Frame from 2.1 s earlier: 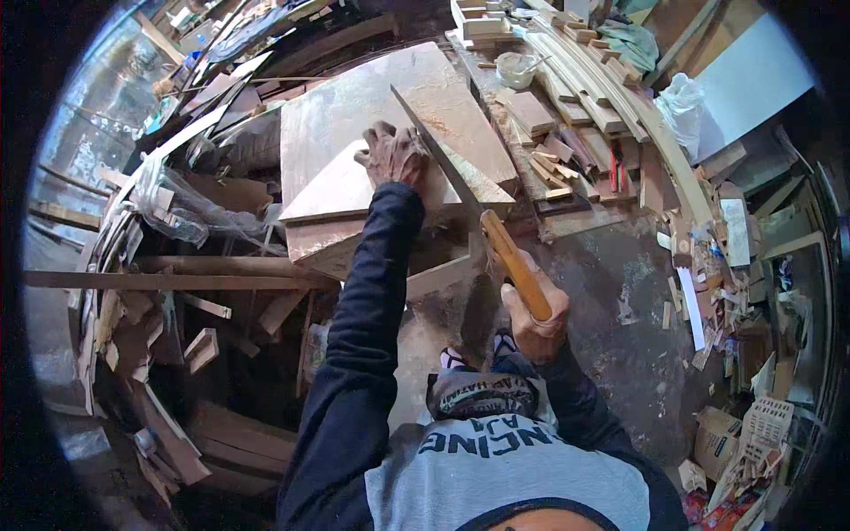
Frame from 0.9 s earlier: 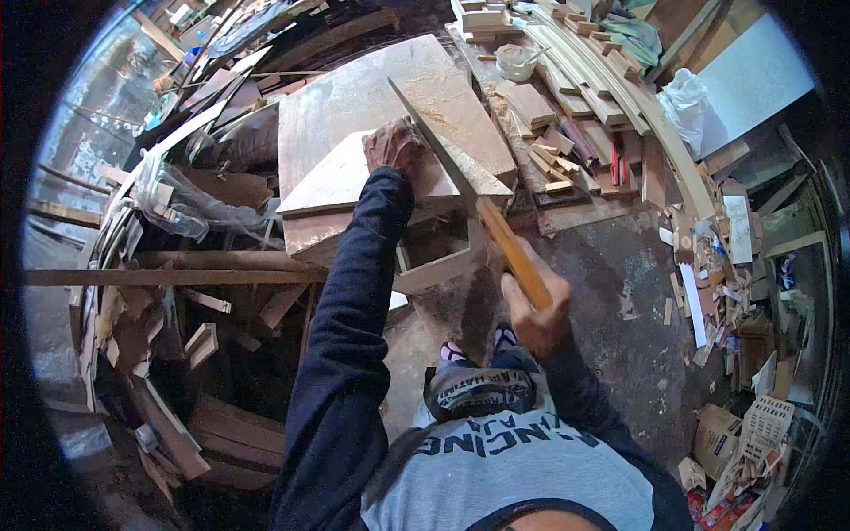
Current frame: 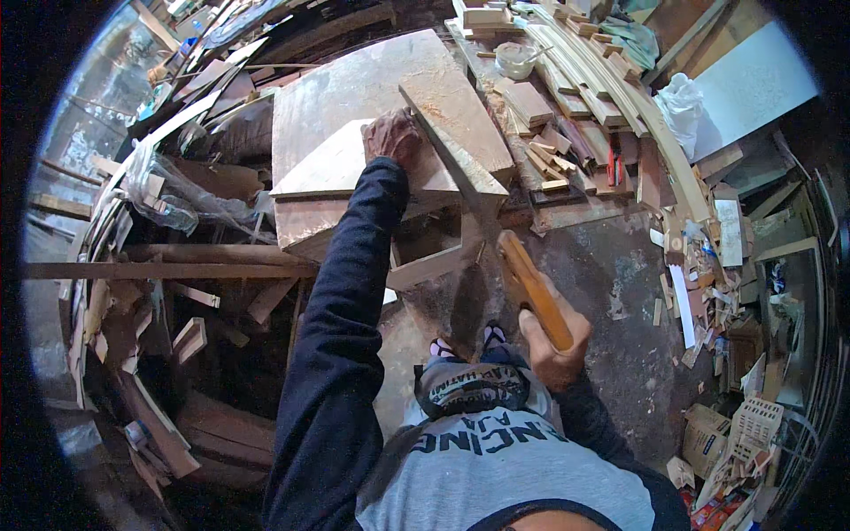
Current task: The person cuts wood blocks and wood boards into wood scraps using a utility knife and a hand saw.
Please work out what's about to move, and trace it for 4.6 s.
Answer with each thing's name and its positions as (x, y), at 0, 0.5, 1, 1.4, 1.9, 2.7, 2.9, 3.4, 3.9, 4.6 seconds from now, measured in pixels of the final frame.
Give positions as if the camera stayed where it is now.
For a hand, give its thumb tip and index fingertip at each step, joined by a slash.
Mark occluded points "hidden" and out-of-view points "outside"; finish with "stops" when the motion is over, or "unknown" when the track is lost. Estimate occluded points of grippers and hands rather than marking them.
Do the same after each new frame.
hand saw with wooden handle: (491, 227) (461, 177) (464, 180) (458, 183) (463, 184) (487, 215) (496, 237) (492, 229) (486, 201) (477, 185)
left hand: (411, 123)/(406, 120) (412, 119)/(401, 114) (416, 111)/(408, 109) (410, 109)/(403, 112) (418, 107)/(413, 110) (402, 112)/(396, 116) (399, 117)/(391, 119) (393, 116)/(385, 114) (404, 118)/(400, 118) (414, 133)/(403, 126)
right hand: (526, 297)/(525, 259) (493, 251)/(500, 215) (491, 258)/(501, 225) (483, 260)/(494, 226) (489, 267)/(498, 232) (521, 301)/(530, 262) (529, 315)/(537, 280) (529, 310)/(535, 271) (523, 282)/(526, 247) (515, 263)/(517, 223)

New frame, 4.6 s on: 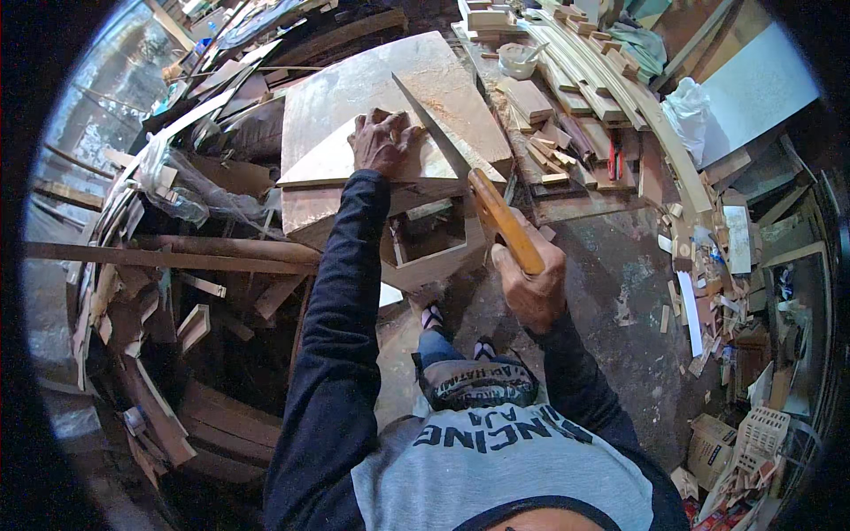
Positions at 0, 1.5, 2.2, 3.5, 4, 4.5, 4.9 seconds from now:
hand saw with wooden handle: (467, 174) (490, 217) (474, 194) (484, 205) (459, 173) (458, 162) (460, 157)
left hand: (412, 131)/(403, 124) (399, 115)/(393, 112) (400, 119)/(393, 109) (393, 98)/(388, 114) (402, 114)/(391, 115) (403, 116)/(387, 110) (410, 123)/(396, 113)
right hand: (505, 251)/(508, 211) (524, 298)/(532, 265) (509, 269)/(514, 234) (522, 279)/(523, 244) (506, 251)/(507, 216) (497, 242)/(498, 209) (499, 233)/(499, 198)

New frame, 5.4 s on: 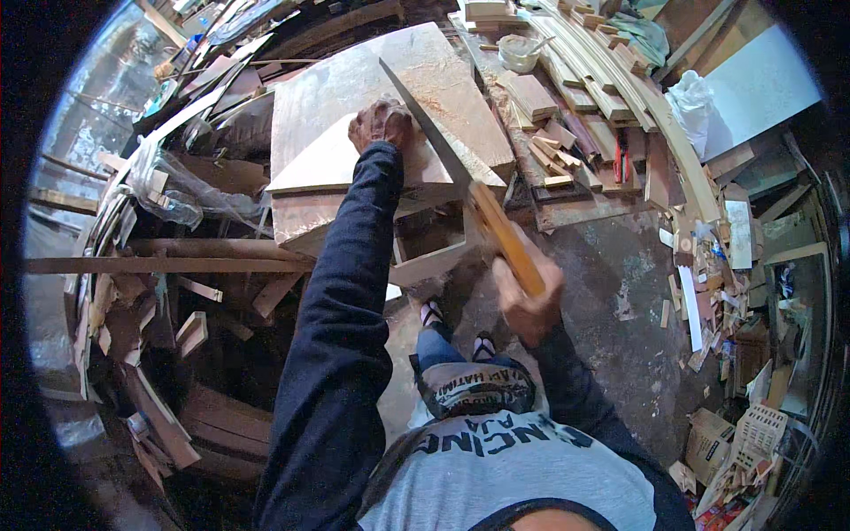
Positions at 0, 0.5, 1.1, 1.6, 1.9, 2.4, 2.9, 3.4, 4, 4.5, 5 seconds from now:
hand saw with wooden handle: (466, 183) (480, 216) (461, 175) (470, 202) (472, 199) (492, 217) (491, 220) (483, 207) (484, 213) (489, 220) (479, 201)
right hand: (504, 264)/(508, 225) (512, 287)/(517, 250) (502, 262)/(505, 224) (506, 289)/(512, 251) (507, 284)/(513, 247) (536, 306)/(540, 264) (533, 306)/(535, 263) (528, 289)/(530, 247) (528, 296)/(530, 256) (531, 306)/(535, 263) (522, 286)/(523, 249)

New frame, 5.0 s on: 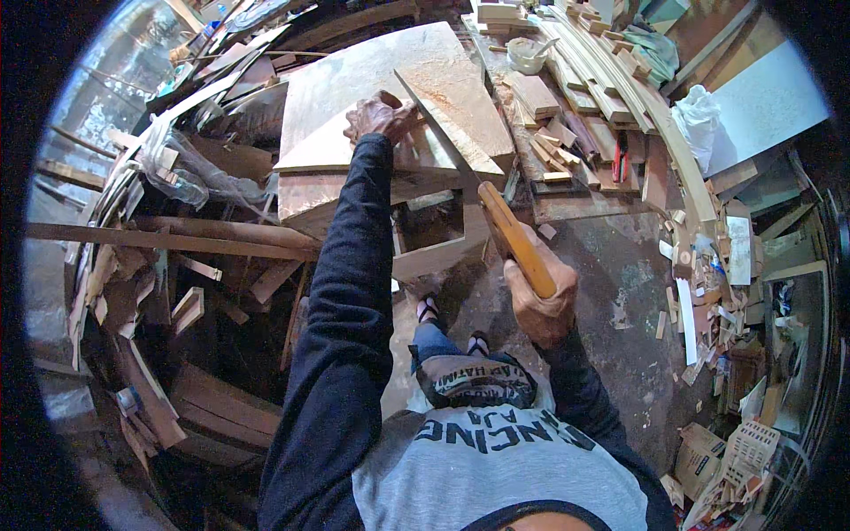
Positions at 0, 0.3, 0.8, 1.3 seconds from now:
hand saw with wooden handle: (477, 185) (486, 198) (485, 202) (481, 196)
right hand: (514, 268)/(517, 232) (526, 281)/(529, 243) (522, 283)/(524, 246) (525, 273)/(520, 230)

